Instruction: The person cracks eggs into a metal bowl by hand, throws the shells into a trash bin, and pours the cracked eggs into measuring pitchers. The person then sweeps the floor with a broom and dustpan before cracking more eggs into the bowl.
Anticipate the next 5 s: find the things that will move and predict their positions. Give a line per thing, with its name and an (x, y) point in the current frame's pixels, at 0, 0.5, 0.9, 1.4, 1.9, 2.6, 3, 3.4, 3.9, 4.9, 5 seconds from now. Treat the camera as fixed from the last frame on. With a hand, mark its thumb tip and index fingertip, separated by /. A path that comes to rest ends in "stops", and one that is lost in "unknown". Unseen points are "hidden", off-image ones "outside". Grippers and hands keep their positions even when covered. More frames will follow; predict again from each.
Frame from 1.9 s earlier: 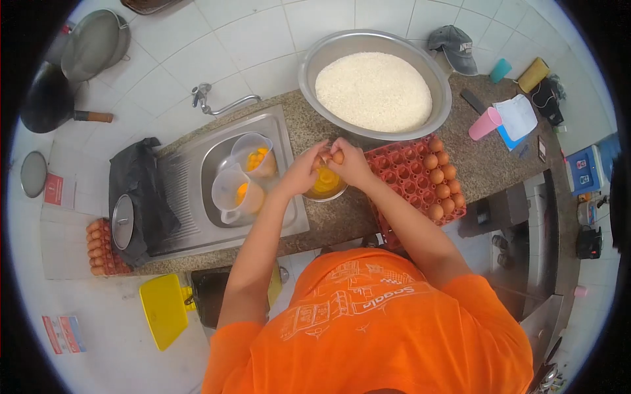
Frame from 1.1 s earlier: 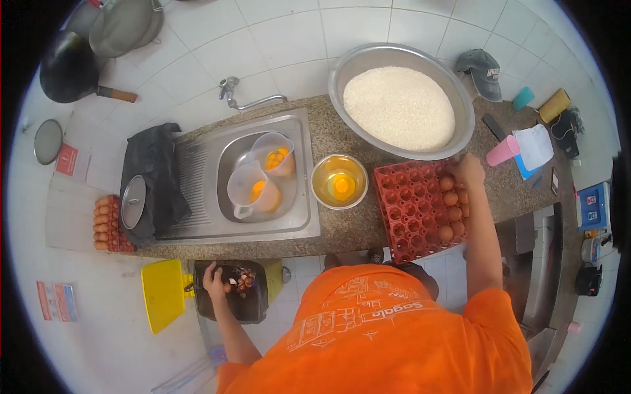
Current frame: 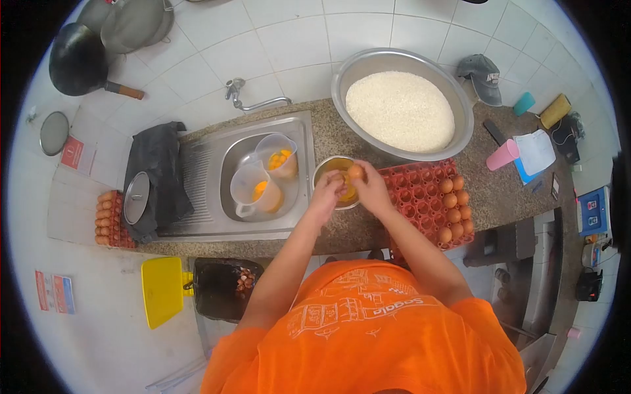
brown egg: (336, 180) (334, 176) (338, 178) (327, 192) hidden hidden hidden hidden hidden hidden hidden
brown egg: (446, 185) (446, 185) (446, 185) (446, 185) (444, 185) (338, 188) (330, 181) (333, 181) (331, 185) hidden hidden
left hand: (336, 177)/(339, 171) (347, 183)/(345, 174) (342, 183)/(343, 170) (325, 200)/(325, 181) (221, 303)/(228, 300) (335, 174)/(344, 171) (344, 187)/(344, 175) (344, 186)/(342, 177) (338, 192)/(337, 174) (238, 189)/(230, 183) (253, 142)/(242, 132)
right hand: (357, 179)/(356, 163) (349, 183)/(349, 174) (355, 181)/(352, 170) (346, 201)/(348, 181) (441, 188)/(449, 171) (348, 187)/(349, 169) (349, 181)/(348, 174) (346, 187)/(345, 175) (356, 185)/(352, 173) (453, 179)/(465, 172) (455, 175)/(468, 170)

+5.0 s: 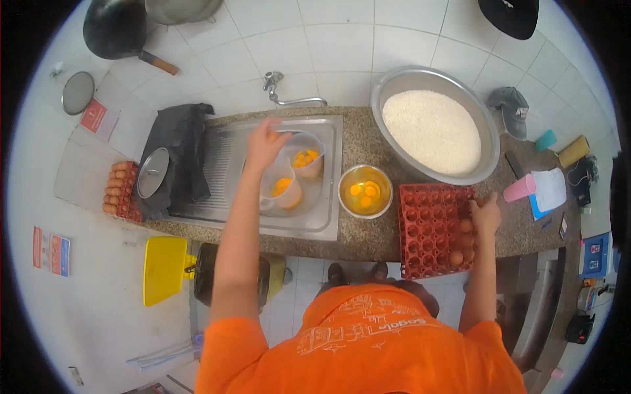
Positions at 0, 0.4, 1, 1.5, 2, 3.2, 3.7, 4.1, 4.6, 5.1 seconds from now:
brown egg: hidden hidden (377, 191) (374, 186) (386, 183) (399, 198) (371, 190) hidden hidden hidden
brown egg: (476, 206) (497, 237) (369, 195) (360, 183) (353, 190) hidden hidden hidden hidden hidden
brown egg: (465, 226) (465, 226) (465, 226) (465, 226) (465, 226) (352, 205) (354, 183) (360, 188) stops
left hand: (288, 137)/(278, 125) (270, 107)/(267, 92) (359, 174)/(376, 179) (368, 190)/(371, 182) (359, 194)/(360, 177) (343, 193)/(358, 190) (358, 193)/(358, 168) (362, 196)/(370, 171) (361, 191)/(366, 169) (367, 195)/(374, 169)
right hand: (475, 202)/(487, 198) (495, 238)/(503, 235) (375, 199)/(381, 184) (378, 184)/(376, 184) (379, 189)/(383, 178) (397, 209)/(405, 190) (370, 193)/(369, 184) (366, 197)/(364, 183) (376, 191)/(375, 182) (373, 194)/(373, 188)

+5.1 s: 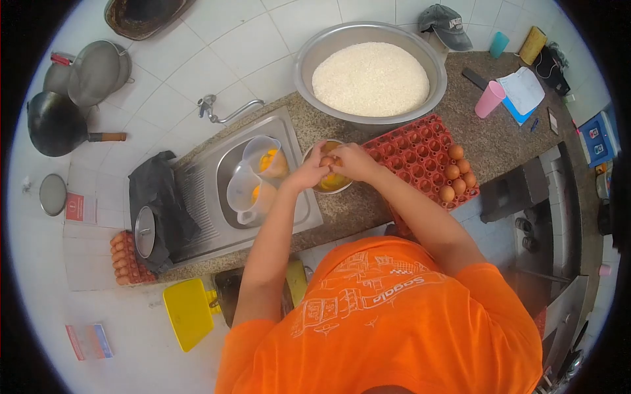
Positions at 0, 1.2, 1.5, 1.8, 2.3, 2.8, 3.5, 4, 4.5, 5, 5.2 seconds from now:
brown egg: (327, 162) (317, 172) (303, 193) (225, 282) hidden hidden hidden hidden hidden hidden hidden
brown egg: (456, 152) (456, 152) (456, 152) (456, 152) (449, 152) (322, 184) (322, 166) (322, 165) (313, 159) (252, 296) hidden
left hand: (329, 169)/(326, 142) (305, 158)/(321, 155) (294, 182)/(301, 180) (214, 285)/(220, 282) (264, 225)/(262, 221) (316, 173)/(327, 170) (323, 174)/(314, 144) (321, 168)/(324, 138) (312, 166)/(312, 148) (236, 283)/(239, 280) (279, 240)/(278, 233)
right hand: (332, 166)/(331, 160) (322, 165)/(319, 161) (308, 181)/(308, 174) (405, 150)/(413, 133) (448, 152)/(454, 150) (346, 173)/(347, 151) (327, 172)/(320, 162) (331, 170)/(322, 160) (338, 159)/(341, 151) (467, 172)/(461, 159) (464, 161)/(459, 145)

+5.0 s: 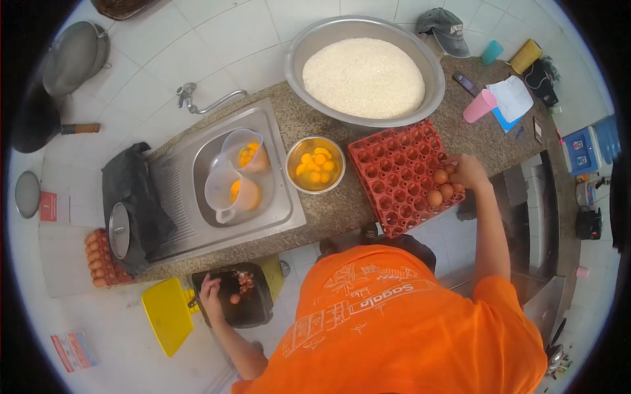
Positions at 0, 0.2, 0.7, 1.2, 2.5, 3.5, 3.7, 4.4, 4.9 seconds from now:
brown egg: hidden hidden hidden (426, 180) hidden hidden hidden hidden (326, 166)
brown egg: (451, 169) (451, 169) (452, 172) (407, 187) (316, 161) hidden hidden hidden hidden
brown egg: (440, 176) (440, 176) (440, 176) (440, 176) (440, 176) (441, 178) (439, 180) (354, 209) (306, 173)
left hand: (217, 285)/(220, 282) (263, 243)/(262, 236) (311, 235)/(312, 223) (359, 210)/(356, 188) (310, 171)/(317, 143) (217, 287)/(214, 289) (245, 243)/(237, 242) (345, 202)/(352, 198) (312, 171)/(312, 160)
right hand: (455, 178)/(450, 165) (455, 167)/(450, 151) (455, 180)/(449, 167) (415, 197)/(409, 179) (324, 162)/(315, 152) (440, 175)/(450, 171) (434, 181)/(446, 172) (364, 221)/(362, 196) (327, 165)/(321, 155)

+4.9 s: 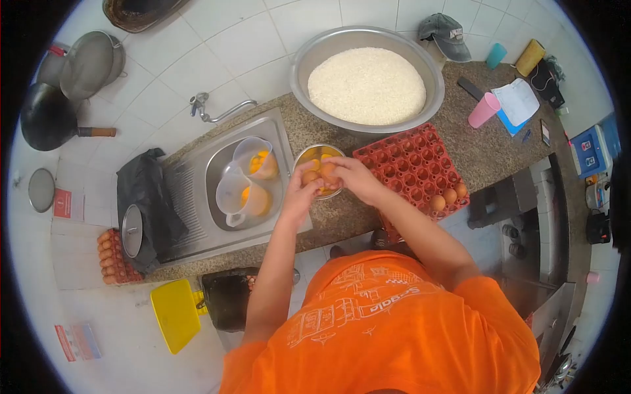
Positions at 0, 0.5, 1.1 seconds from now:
brown egg: (329, 171) (322, 167) (325, 158)
right hand: (330, 170)/(325, 161) (322, 176)/(321, 166) (324, 170)/(320, 149)

